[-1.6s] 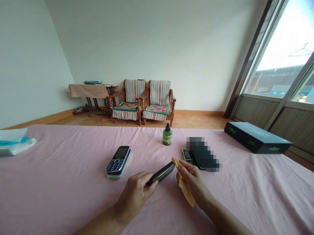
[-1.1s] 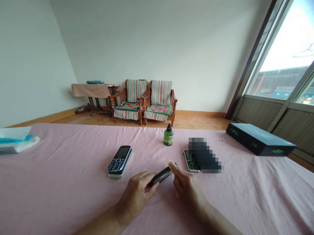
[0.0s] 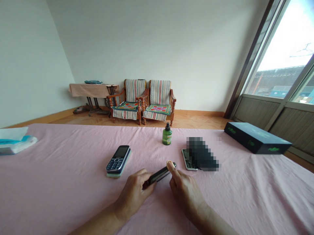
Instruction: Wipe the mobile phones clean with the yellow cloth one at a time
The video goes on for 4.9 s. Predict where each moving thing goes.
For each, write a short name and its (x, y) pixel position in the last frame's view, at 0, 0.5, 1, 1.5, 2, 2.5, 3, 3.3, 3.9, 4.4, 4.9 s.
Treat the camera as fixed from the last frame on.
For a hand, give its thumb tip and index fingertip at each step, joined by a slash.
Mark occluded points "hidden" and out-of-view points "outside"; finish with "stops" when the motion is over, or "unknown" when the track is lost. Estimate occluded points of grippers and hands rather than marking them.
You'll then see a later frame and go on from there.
yellow cloth: (170, 164) (159, 172) (173, 163) (174, 164) (172, 163) (167, 181) (158, 177) (155, 178) (171, 169) (165, 177) (161, 172)
small black touchscreen phone: (159, 176) (159, 175) (159, 176) (159, 177) (159, 174) (155, 179) (157, 175) (155, 174) (160, 184) (161, 190) (161, 190)
left hand: (154, 182)/(157, 185) (154, 182)/(155, 186) (153, 185)/(157, 184) (153, 183)/(158, 185) (154, 179)/(156, 182) (155, 181)/(158, 176) (154, 182)/(158, 176) (155, 178)/(157, 172) (154, 195)/(163, 187) (164, 208)/(160, 174) (162, 217)/(162, 170)
right hand: (177, 179)/(167, 163) (169, 188)/(157, 171) (180, 177)/(172, 162) (180, 178)/(172, 163) (177, 179)/(169, 163) (168, 188)/(163, 168) (164, 196)/(158, 175) (163, 197)/(154, 177) (177, 180)/(168, 167) (173, 191)/(162, 186) (167, 182)/(159, 176)

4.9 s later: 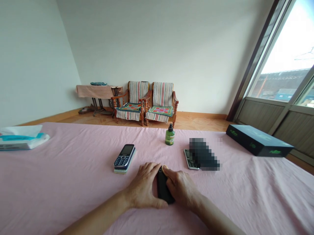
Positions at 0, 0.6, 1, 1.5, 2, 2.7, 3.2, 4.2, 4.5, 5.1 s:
yellow cloth: (164, 169) (163, 169) (164, 168) (164, 169) (163, 172) (162, 177) (165, 174) (163, 171) (163, 174) (159, 175)
right hand: (170, 179)/(163, 173) (169, 176)/(161, 176) (169, 179)/(162, 176) (169, 180)/(161, 174) (170, 182)/(160, 179) (170, 188)/(161, 187) (171, 184)/(167, 184) (169, 180)/(162, 177) (168, 181)/(162, 179) (165, 183)/(160, 182)

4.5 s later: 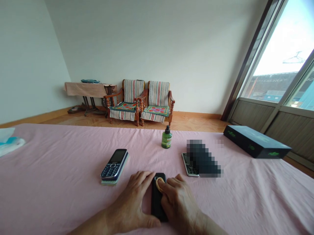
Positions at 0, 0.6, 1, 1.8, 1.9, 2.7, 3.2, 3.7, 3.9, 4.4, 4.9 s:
yellow cloth: (160, 184) (156, 185) (158, 181) (156, 210) (156, 195) (165, 171) (167, 180) (159, 199) (161, 182) (160, 174) (157, 213)
left hand: (162, 232)/(158, 175) (160, 226)/(159, 176) (161, 226)/(159, 175) (159, 224)/(159, 176) (160, 222)/(158, 176) (162, 226)/(158, 175) (162, 226)/(158, 174) (161, 231)/(160, 175) (161, 229)/(159, 175) (161, 233)/(160, 176) (160, 229)/(159, 176)
right hand: (166, 193)/(159, 190) (163, 196)/(157, 195) (163, 189)/(157, 190) (167, 214)/(163, 227) (167, 202)/(157, 206) (169, 178)/(162, 174) (171, 185)/(164, 186) (167, 201)/(162, 214) (168, 190)/(161, 197) (164, 180)/(156, 176) (165, 217)/(163, 234)

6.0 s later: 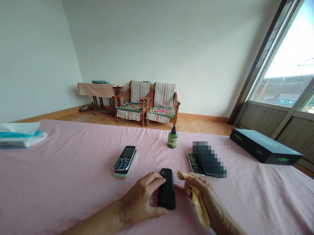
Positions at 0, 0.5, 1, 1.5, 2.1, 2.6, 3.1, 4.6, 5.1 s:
yellow cloth: (197, 198) (192, 203) (192, 203) (175, 175) (184, 219) (208, 218) (220, 226) (199, 202) (201, 203)
small black touchscreen phone: (166, 189) (160, 183) (166, 193) (169, 194) (169, 193) (169, 192) (180, 168) (195, 163) (195, 163)
dark blue keypad phone: (125, 160) (125, 160) (125, 160) (125, 160) (125, 160) (125, 160) (125, 160) (127, 158) (149, 166)
left hand: (165, 216)/(170, 182) (158, 184)/(161, 167) (160, 180)/(164, 174) (171, 224)/(165, 166) (168, 227)/(166, 166) (166, 222)/(165, 164) (180, 184)/(179, 154) (129, 160)/(127, 143) (148, 171)/(150, 154)
right hand: (187, 176)/(183, 181) (182, 178)/(175, 180) (180, 178)/(174, 184) (174, 174)/(167, 171) (188, 218)/(178, 227) (196, 199)/(185, 196) (203, 201)/(190, 200) (197, 202)/(191, 206) (197, 203)/(192, 207)

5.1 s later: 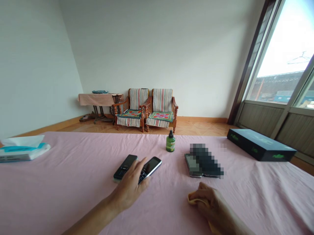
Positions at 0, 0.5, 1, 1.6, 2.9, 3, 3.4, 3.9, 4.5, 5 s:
yellow cloth: (198, 203) (207, 211) (208, 215) (185, 198) (169, 177) (168, 177) (170, 177) (168, 177) (168, 177) (171, 177)
dark blue keypad phone: (148, 170) (168, 201) (169, 199) (171, 196) stops
left hand: (147, 176)/(149, 158) (165, 209)/(164, 175) (168, 233)/(169, 175) (170, 229)/(168, 176) (171, 228)/(167, 176) stops
right hand: (195, 203)/(190, 208) (194, 195)/(189, 194) (194, 191)/(187, 190) (176, 180)/(169, 182) (176, 184)/(168, 183) (175, 183)/(167, 182) (174, 180)/(166, 179) (174, 179)/(164, 176) (174, 179)/(164, 177) (174, 178)/(165, 179)

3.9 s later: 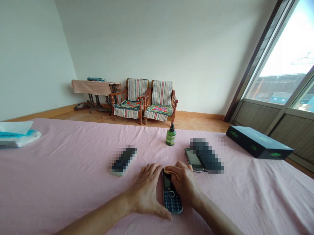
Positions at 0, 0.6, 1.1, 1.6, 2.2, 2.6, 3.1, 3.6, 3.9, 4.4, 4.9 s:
yellow cloth: (168, 171) (168, 171) (171, 171) (169, 170) (166, 169) (166, 172) (168, 187) (179, 192) (179, 192) (189, 199) (174, 191)
right hand: (174, 173)/(164, 170) (174, 173)/(164, 170) (174, 172)/(165, 172) (173, 172)/(165, 172) (174, 176)/(164, 174) (173, 180)/(165, 180) (180, 195)/(173, 202) (188, 194)/(183, 205) (189, 196)/(184, 206) (183, 193)/(171, 197) (181, 194)/(168, 199)

